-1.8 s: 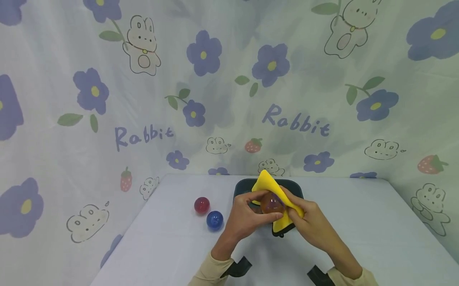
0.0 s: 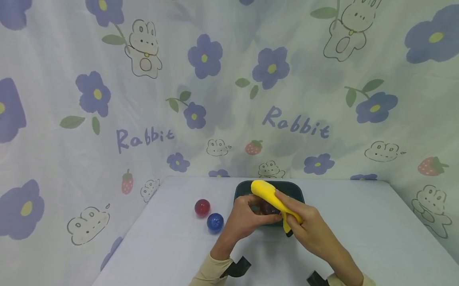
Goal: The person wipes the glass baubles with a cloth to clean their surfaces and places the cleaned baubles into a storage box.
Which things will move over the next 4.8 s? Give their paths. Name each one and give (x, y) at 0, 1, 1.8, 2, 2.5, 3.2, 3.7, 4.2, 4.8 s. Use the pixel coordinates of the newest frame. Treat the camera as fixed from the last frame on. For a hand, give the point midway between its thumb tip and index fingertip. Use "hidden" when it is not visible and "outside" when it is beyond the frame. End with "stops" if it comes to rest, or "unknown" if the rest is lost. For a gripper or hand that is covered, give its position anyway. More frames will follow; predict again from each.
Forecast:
purple glass bauble: (268, 207) (269, 203) (261, 196) (260, 196) (266, 206) (271, 207) (269, 203) (266, 197) (265, 197)
left hand: (270, 212) (268, 202) (259, 194) (259, 197) (267, 208) (270, 206) (266, 202) (263, 196) (261, 196)

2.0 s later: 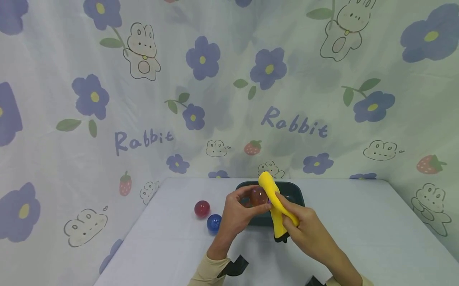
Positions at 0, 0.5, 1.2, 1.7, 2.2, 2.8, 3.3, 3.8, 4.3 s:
purple glass bauble: (259, 196) (264, 205) (270, 207) (267, 202) (264, 197) (263, 196) (268, 201) (271, 207) (269, 202)
left hand: (258, 197) (266, 208) (268, 205) (265, 202) (262, 196) (260, 196) (268, 204) (271, 207) (266, 202)

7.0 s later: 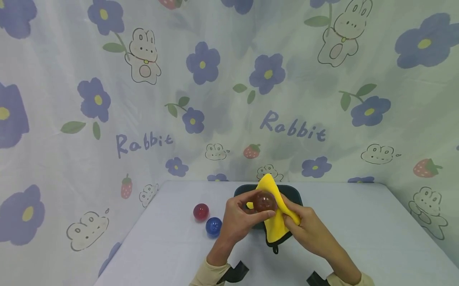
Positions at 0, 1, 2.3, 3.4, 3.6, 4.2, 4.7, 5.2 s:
purple glass bauble: (265, 203) (263, 203) (267, 206) (261, 204) (263, 207) (271, 211) (269, 206) (267, 203)
left hand: (262, 202) (260, 202) (264, 206) (260, 205) (264, 208) (269, 211) (266, 206) (262, 204)

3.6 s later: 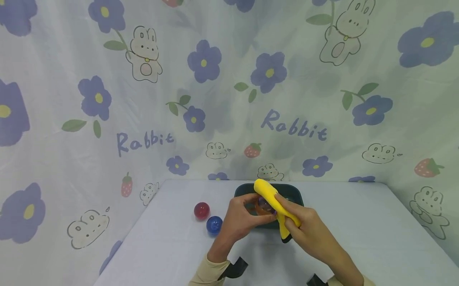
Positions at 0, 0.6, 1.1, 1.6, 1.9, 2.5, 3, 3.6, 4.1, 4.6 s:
purple glass bauble: (265, 206) (272, 210) (270, 205) (268, 202) (268, 203) (260, 199) (258, 192) (255, 195) (255, 201) (256, 206)
yellow cleaning cloth: (278, 206) (283, 206) (282, 211) (282, 213) (283, 213) (294, 202) (307, 186) (316, 181) stops
left hand: (265, 207) (270, 210) (267, 206) (263, 203) (262, 204) (253, 200) (252, 194) (249, 197) (250, 203) (250, 208)
right hand: (273, 208) (276, 205) (276, 205) (277, 206) (278, 206) (297, 193) (321, 180) (331, 177) stops

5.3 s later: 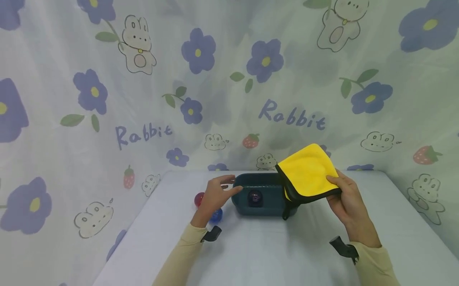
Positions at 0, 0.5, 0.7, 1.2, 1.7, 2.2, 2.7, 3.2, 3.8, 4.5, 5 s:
blue glass bauble: (216, 214) (216, 214) (216, 214) (214, 214) (216, 215) (222, 195) (239, 182) (256, 185) (252, 182) (251, 178) (248, 182)
yellow cleaning cloth: (307, 175) (304, 176) (304, 176) (302, 177) (298, 181) (288, 180) (283, 182) (277, 183) (272, 187) (272, 188) (267, 187)
left hand: (232, 184) (209, 203) (208, 208) (208, 214) (211, 215) (222, 200) (241, 187) (258, 190) (257, 188) (255, 184) (259, 191)
right hand: (320, 170) (317, 171) (316, 171) (315, 171) (309, 175) (299, 175) (292, 177) (279, 180) (269, 188) (268, 190) (266, 192)

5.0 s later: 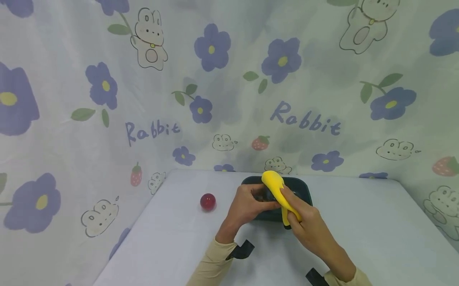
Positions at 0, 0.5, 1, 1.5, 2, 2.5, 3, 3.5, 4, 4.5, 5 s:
blue glass bauble: (268, 196) (276, 203) (281, 203) (278, 196) (274, 192) (272, 198) (278, 204) (282, 201) (282, 197) (280, 194) (278, 198)
yellow cleaning cloth: (280, 196) (284, 197) (290, 201) (287, 203) (288, 203) (288, 201) (287, 199) (289, 202) (289, 203) (291, 203) (293, 199)
left hand: (272, 200) (277, 209) (279, 205) (274, 196) (270, 191) (271, 198) (278, 207) (279, 203) (278, 196) (275, 192) (276, 197)
right hand: (279, 201) (283, 202) (288, 198) (286, 198) (285, 200) (285, 202) (285, 201) (287, 198) (289, 197) stops

